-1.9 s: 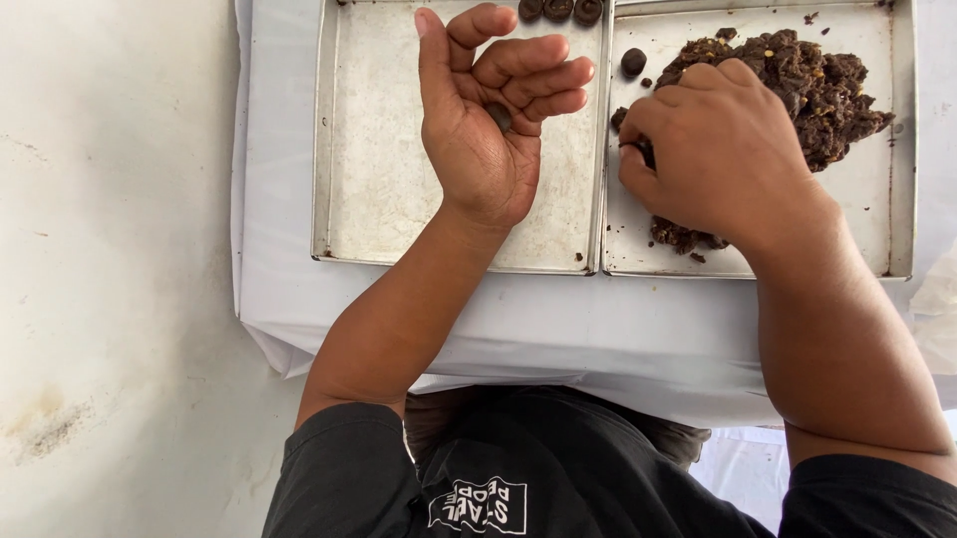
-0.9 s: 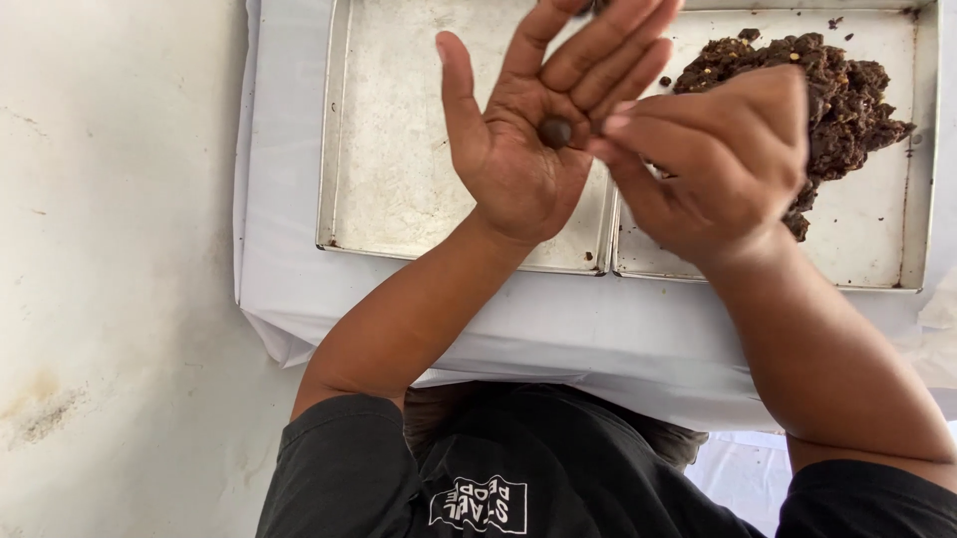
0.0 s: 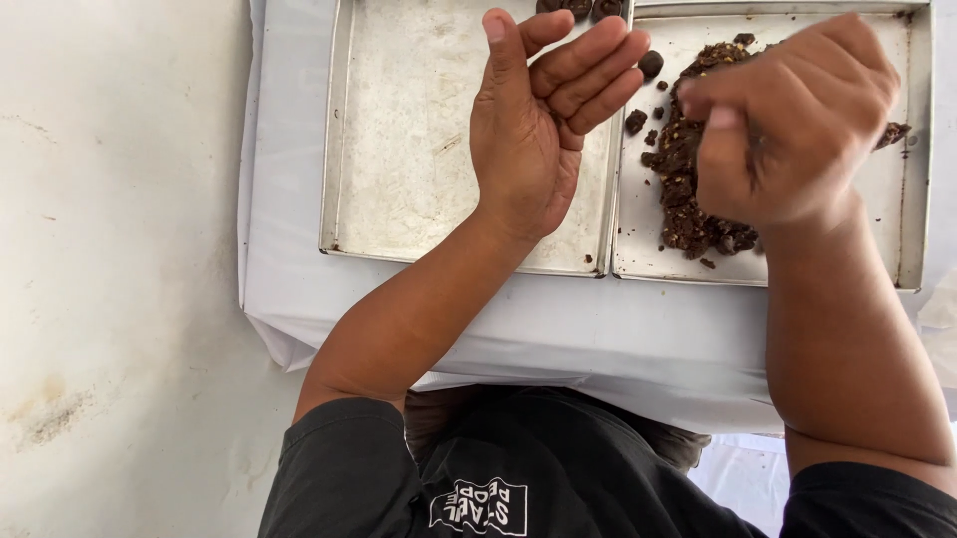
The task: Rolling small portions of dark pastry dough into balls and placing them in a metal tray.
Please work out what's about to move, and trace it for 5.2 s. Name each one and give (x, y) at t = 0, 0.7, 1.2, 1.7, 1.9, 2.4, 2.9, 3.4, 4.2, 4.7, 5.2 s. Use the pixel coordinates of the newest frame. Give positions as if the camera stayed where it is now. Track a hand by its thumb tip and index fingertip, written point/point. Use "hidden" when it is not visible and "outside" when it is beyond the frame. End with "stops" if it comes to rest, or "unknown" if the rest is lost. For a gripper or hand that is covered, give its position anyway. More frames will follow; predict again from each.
small dark dough ball: hidden hidden hidden hidden hidden (621, 84) hidden hidden (631, 122) (677, 63) (664, 67)
left hand: (489, 31)/(578, 37) (495, 68)/outside (539, 115)/(622, 6) (544, 163)/(547, 58) (646, 148)/(694, 81) (599, 65)/outside (450, 34)/outside (503, 59)/outside (528, 47)/outside (660, 94)/(667, 54) (668, 97)/(675, 58)
right hand: (739, 95)/(707, 97) (566, 218)/(540, 127) (559, 218)/(517, 125) (562, 196)/(524, 88) (691, 97)/outside (627, 97)/(634, 39) (540, 208)/(529, 149) (568, 232)/(568, 103) (617, 137)/(631, 127) (672, 87)/(707, 74) (674, 83)/(700, 70)

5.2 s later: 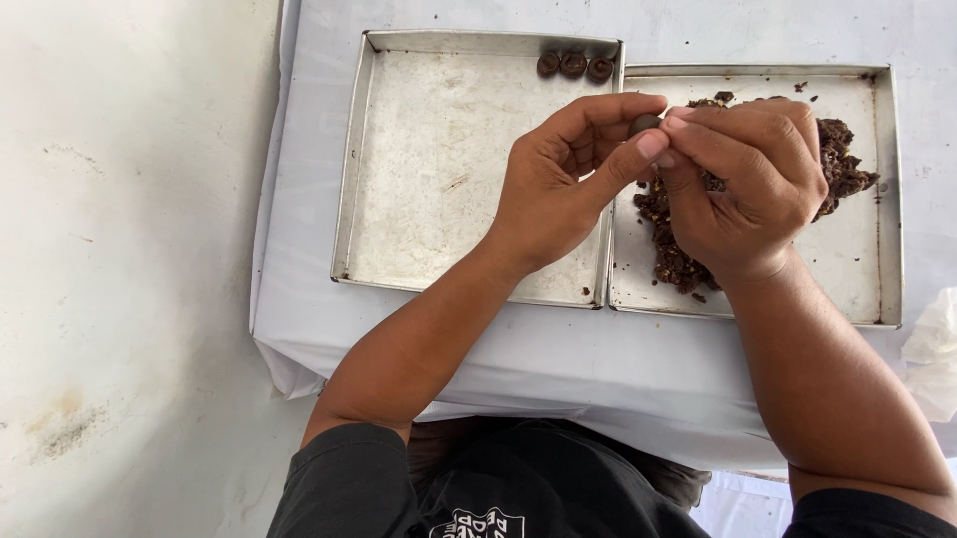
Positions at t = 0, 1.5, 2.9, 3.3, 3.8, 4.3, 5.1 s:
small dark dough ball: (646, 126) (645, 120) (559, 173) (567, 180) stops
left hand: (649, 150)/(655, 118) (626, 120)/(647, 72) (506, 80)/(617, 75) (512, 90)/(630, 99) (507, 96)/(629, 101) (506, 97)/(631, 114) (509, 95)/(633, 120)
right hand: (654, 138)/(676, 129) (655, 133)/(660, 112) (578, 272)/(594, 252) (560, 291)/(627, 280) (545, 280)/(607, 275) (534, 291)/(597, 280) (528, 270)/(588, 273)

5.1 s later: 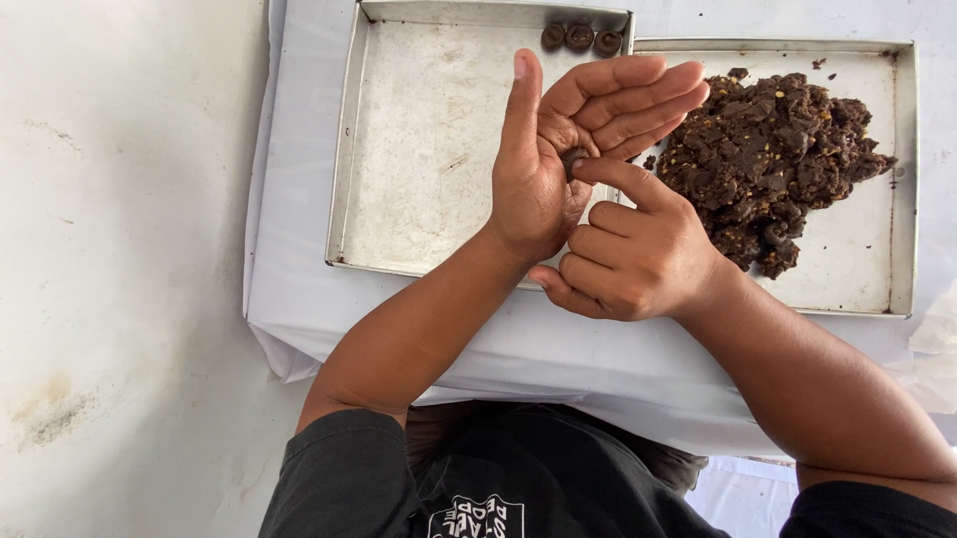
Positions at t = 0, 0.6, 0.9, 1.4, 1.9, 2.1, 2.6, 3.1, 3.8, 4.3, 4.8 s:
small dark dough ball: (576, 161) (563, 158) (566, 169) (593, 180) (604, 179) (589, 172) (570, 171) (582, 182) (623, 75) hidden hidden
left hand: (512, 68)/(646, 96) (510, 66)/(625, 51) (500, 46)/(641, 29) (562, 80)/(692, 96) (592, 84)/(709, 108) (572, 59)/(698, 62) (517, 62)/(641, 22) (493, 61)/(637, 9) (403, 54)/(483, 45) (377, 43)/(458, 44) (395, 38)/(485, 58)
right hand: (530, 257)/(593, 261) (566, 249)/(626, 261) (570, 253)/(624, 263) (577, 251)/(629, 261) (593, 249)/(633, 255) (607, 241)/(636, 248) (615, 186)/(637, 156) (578, 189)/(591, 155) (647, 91)/(649, 73) (553, 60)/(565, 49) (583, 71)/(586, 53)

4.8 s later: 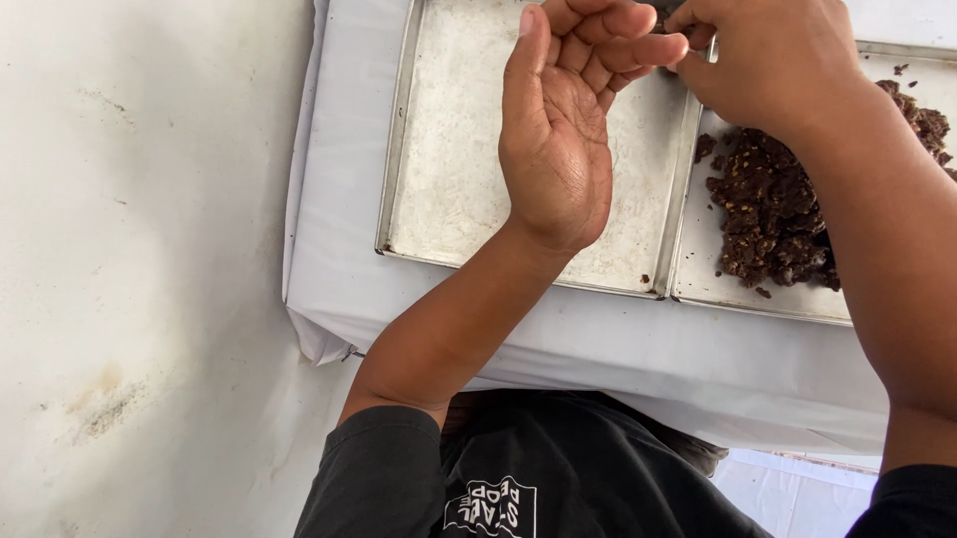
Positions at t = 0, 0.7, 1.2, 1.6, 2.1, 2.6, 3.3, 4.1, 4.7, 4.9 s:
small rough lump of dark dough: (704, 146) (704, 146) (704, 146) (704, 146) (704, 146) (743, 114) (825, 104) (929, 90) (903, 49) hidden
left hand: (521, 27)/(619, 55) (533, 33)/(626, 38) (535, 34)/(631, 49) (541, 42)/(636, 52) (567, 56)/(659, 47) (580, 62)/(673, 69) (605, 74)/(690, 66) (613, 76)/(692, 61) (637, 48)/(714, 53) (629, 27)/(741, 5)
right hand: (677, 65)/(682, 45) (661, 80)/(673, 63) (675, 76)/(680, 57) (760, 59)/(792, 42) (744, 119)/(747, 92) (764, 143)/(766, 132) (934, 111)/(931, 101) outside/(928, 90) (896, 81)/(903, 55) (718, 125)/(707, 113)

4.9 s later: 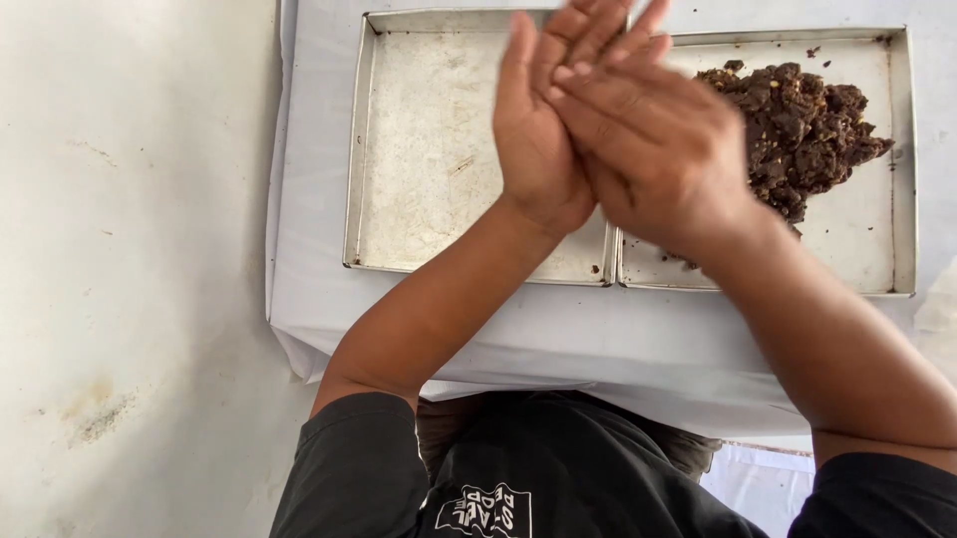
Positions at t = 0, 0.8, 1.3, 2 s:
left hand: (510, 43)/(595, 15) (528, 56)/(646, 13) (467, 58)/outside (397, 60)/outside
right hand: (582, 114)/(570, 105) (593, 212)/(595, 77) (564, 216)/(557, 110) (567, 223)/(542, 158)

